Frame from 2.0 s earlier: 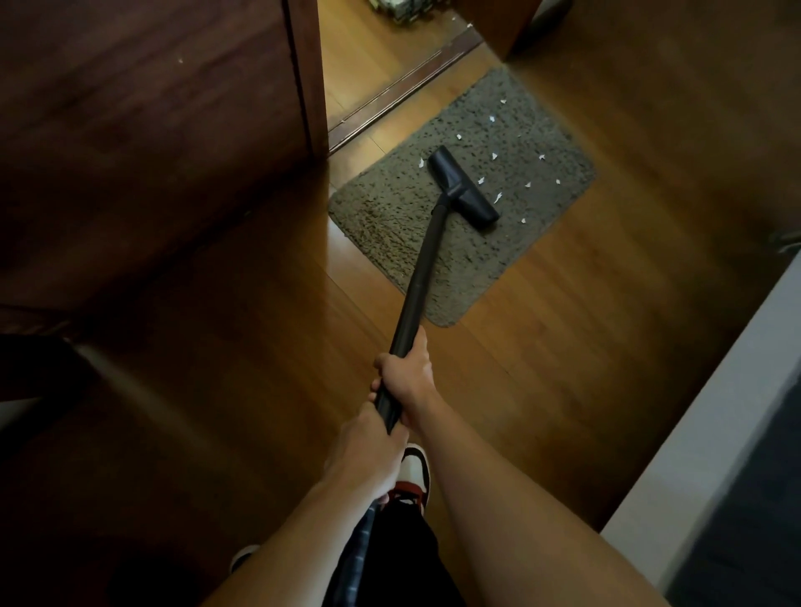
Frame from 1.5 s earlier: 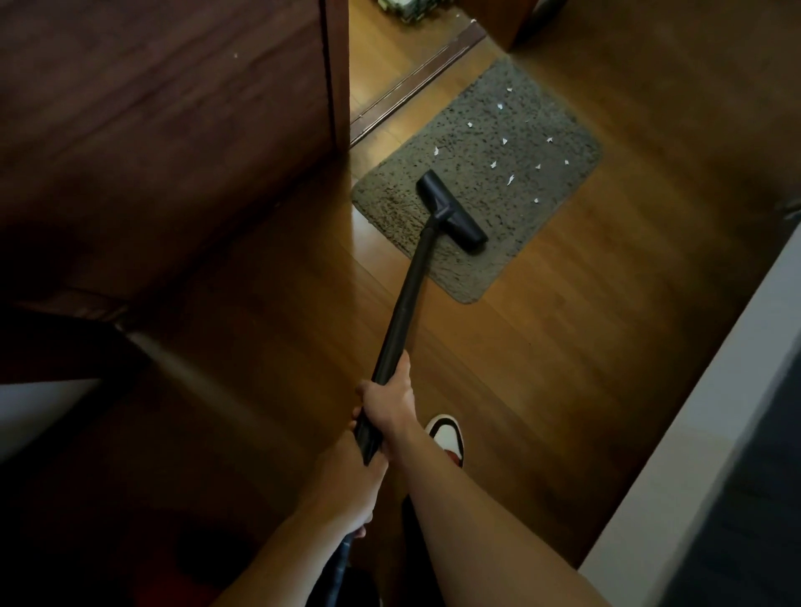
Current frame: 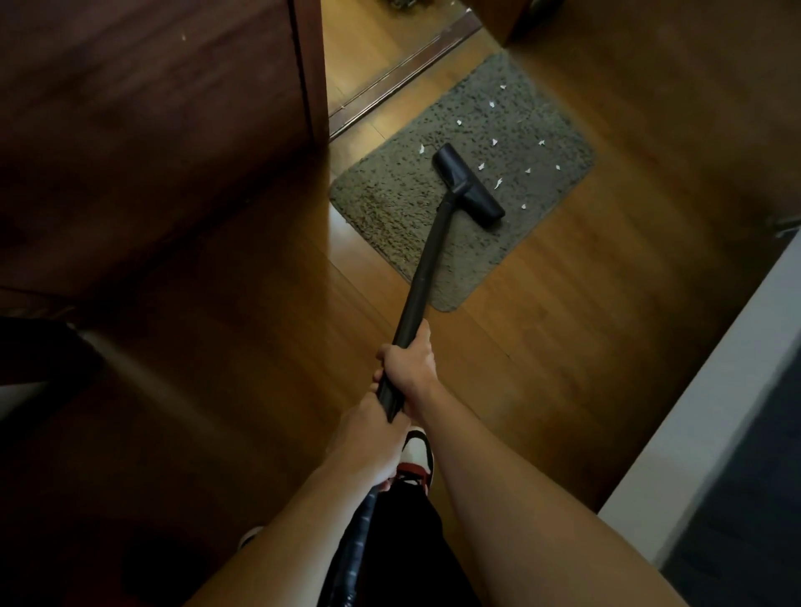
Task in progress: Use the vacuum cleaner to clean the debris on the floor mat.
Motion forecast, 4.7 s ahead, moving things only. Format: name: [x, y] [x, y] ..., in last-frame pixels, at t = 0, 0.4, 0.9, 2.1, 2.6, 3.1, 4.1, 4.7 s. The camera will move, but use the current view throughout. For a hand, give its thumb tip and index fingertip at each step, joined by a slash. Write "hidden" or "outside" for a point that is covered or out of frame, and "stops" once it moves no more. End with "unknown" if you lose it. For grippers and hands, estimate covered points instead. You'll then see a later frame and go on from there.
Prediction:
black vacuum cleaner wand with floor nozzle: [422, 280] [337, 329] [328, 309] [409, 207] [348, 294] [334, 328] [428, 255] [346, 311]
left hand: [406, 405]/[393, 415] [306, 483]/[300, 480] [306, 457]/[303, 457] [395, 324]/[386, 327] [296, 442]/[294, 445] [277, 490]/[276, 486] [395, 379]/[381, 379] [284, 461]/[287, 459]
right hand: [382, 355]/[416, 316] [292, 414]/[341, 363] [291, 395]/[333, 345] [372, 286]/[406, 249] [292, 381]/[342, 338] [273, 422]/[329, 375] [379, 327]/[416, 296] [280, 395]/[341, 353]

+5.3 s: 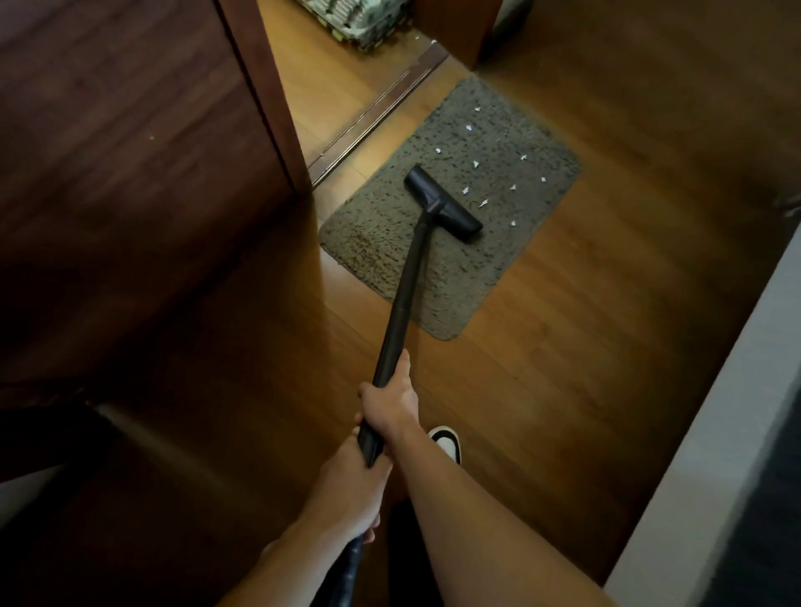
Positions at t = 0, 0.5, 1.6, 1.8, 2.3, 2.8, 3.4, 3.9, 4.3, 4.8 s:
black vacuum cleaner wand with floor nozzle: [403, 304] [455, 246] [391, 316] [400, 315] [465, 279] [486, 254] [419, 298] [416, 312] [470, 264] [493, 245]
left hand: [386, 449]/[377, 450] [437, 376]/[430, 376] [344, 460]/[338, 476] [360, 456]/[350, 476] [439, 407]/[427, 427] [465, 365]/[453, 385] [368, 436]/[361, 451] [362, 449]/[353, 466] [438, 386]/[425, 408] [462, 361]/[454, 381]
right hand: [364, 387]/[405, 344] [417, 324]/[454, 291] [335, 398]/[385, 363] [350, 395]/[395, 364] [420, 356]/[434, 348] [444, 323]/[461, 313] [361, 378]/[381, 364] [358, 387]/[382, 373] [422, 335]/[433, 328] [448, 312]/[460, 306]

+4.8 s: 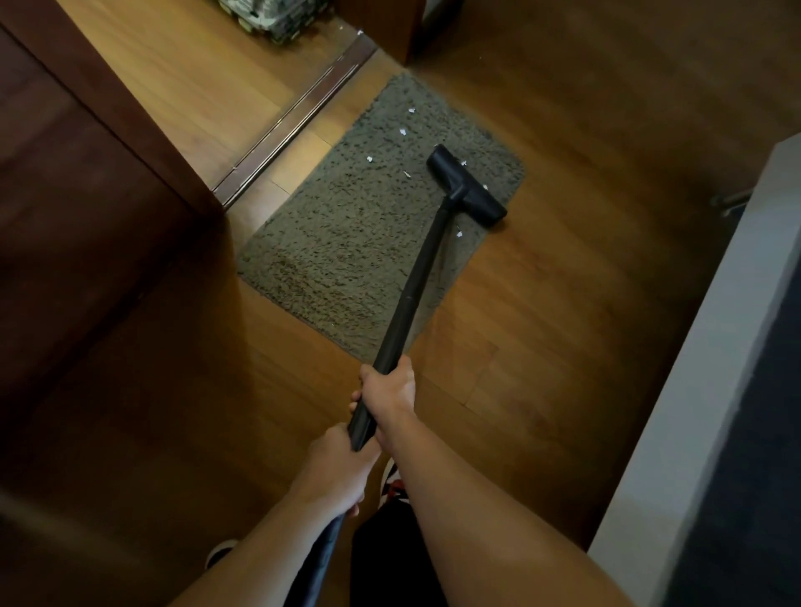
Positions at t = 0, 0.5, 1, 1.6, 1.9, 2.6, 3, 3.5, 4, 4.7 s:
black vacuum cleaner wand with floor nozzle: [413, 290] [331, 358] [308, 374] [394, 313] [408, 323] [299, 394] [350, 355] [430, 276] [441, 247] [274, 337]
left hand: [377, 436]/[368, 462] [269, 534]/[253, 564] [243, 561]/[226, 591] [351, 468]/[335, 495] [361, 472]/[344, 500] [227, 601]/outside [305, 530]/[293, 558] [407, 416]/[397, 443] [414, 374]/[409, 398] [238, 526]/[231, 552]
right hand: [365, 369]/[382, 358] [269, 449]/[292, 431] [246, 470]/[275, 446] [339, 399]/[356, 387] [351, 400]/[369, 390] [229, 496]/[257, 473] [294, 446]/[312, 431] [382, 358]/[398, 347] [396, 317]/[409, 312] [230, 432]/[255, 414]

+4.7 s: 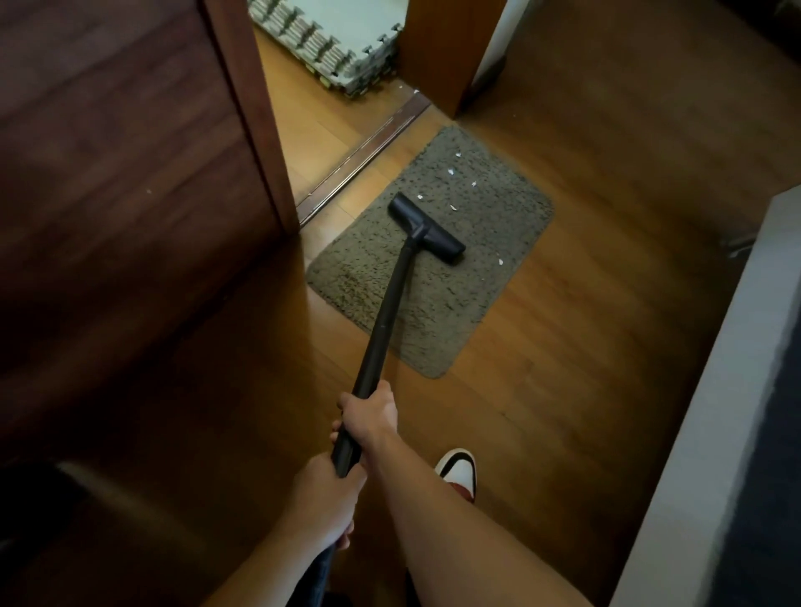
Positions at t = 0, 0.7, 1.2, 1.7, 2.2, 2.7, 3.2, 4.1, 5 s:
black vacuum cleaner wand with floor nozzle: [386, 320] [373, 288] [419, 221] [428, 215] [402, 287] [382, 324] [427, 268] [464, 211] [392, 301]
left hand: [363, 468]/[359, 489] [351, 414]/[349, 435] [406, 327]/[406, 342] [414, 317]/[413, 331] [370, 409]/[367, 428] [346, 461]/[341, 480] [409, 381]/[403, 400] [447, 311]/[446, 323] [369, 430]/[363, 446]
right hand: [342, 399]/[359, 387] [333, 362]/[349, 351] [385, 288]/[397, 283] [393, 279]/[406, 275] [358, 356]/[373, 349] [336, 396]/[353, 386] [388, 337]/[400, 330] [428, 271]/[438, 269] [354, 378]/[371, 364]

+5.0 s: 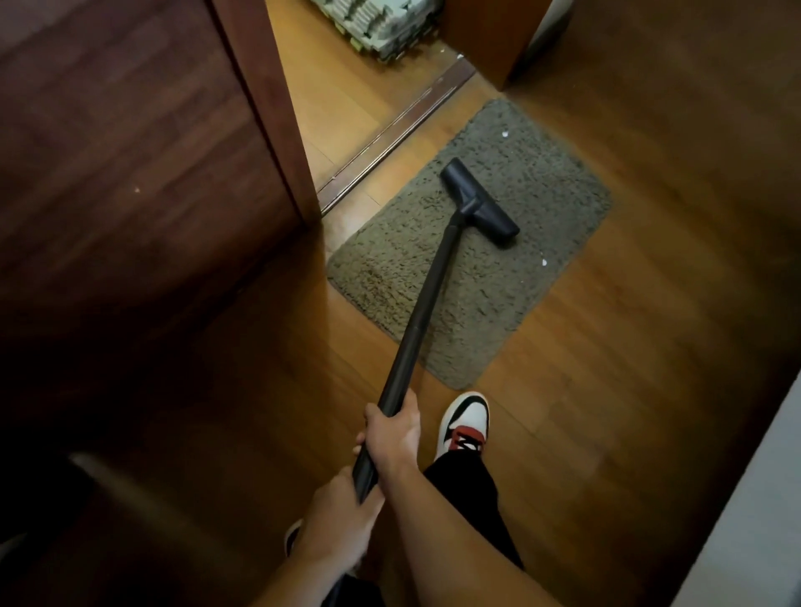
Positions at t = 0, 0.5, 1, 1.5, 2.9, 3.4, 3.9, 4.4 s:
black vacuum cleaner wand with floor nozzle: [419, 319] [492, 223] [514, 192] [481, 257] [517, 176] [499, 203] [464, 252] [491, 209]
left hand: [386, 477]/[378, 493] [485, 348]/[474, 370] [506, 313]/[497, 334] [453, 395]/[443, 418] [512, 297]/[508, 320] [486, 326]/[476, 347] [441, 396]/[429, 418] [481, 337]/[471, 359]
right hand: [372, 407]/[391, 388] [456, 298]/[471, 288] [477, 265]/[487, 258] [434, 333]/[446, 325] [478, 250]/[486, 248] [455, 276]/[466, 273] [413, 337]/[427, 327] [447, 288]/[458, 283]

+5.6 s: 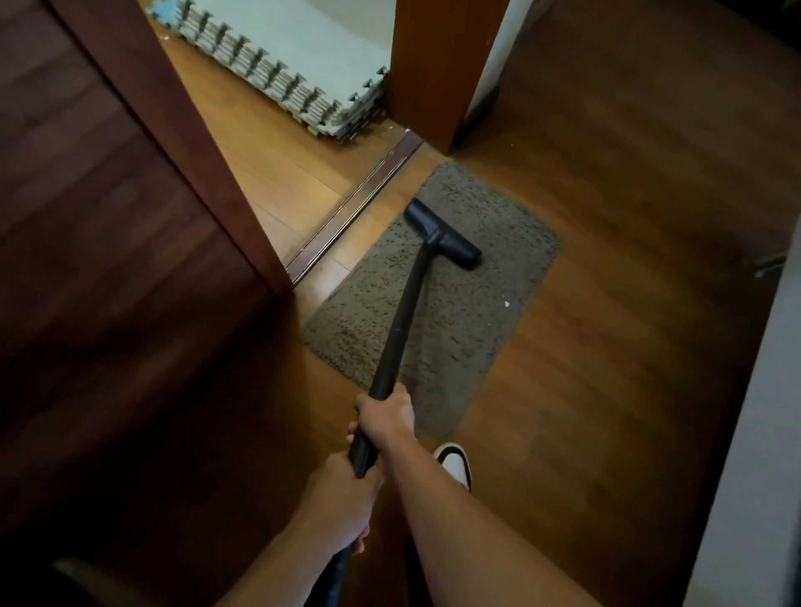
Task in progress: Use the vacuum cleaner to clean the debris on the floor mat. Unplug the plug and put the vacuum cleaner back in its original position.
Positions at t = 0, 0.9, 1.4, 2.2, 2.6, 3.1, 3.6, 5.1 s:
black vacuum cleaner wand with floor nozzle: [402, 324] [500, 391] [522, 384] [448, 511] [483, 453] [524, 361] [491, 407] outside
left hand: [379, 466]/[373, 490] [474, 542]/[462, 563] [504, 526]/[494, 547] outside outside [517, 495]/[511, 516] [483, 566]/[476, 594] outside
right hand: [359, 401]/[374, 392] [452, 465]/[461, 457] [476, 455]/[485, 445] [386, 600]/[400, 584] [435, 538]/[446, 525] [484, 431]/[493, 422] [449, 487]/[459, 474] outside

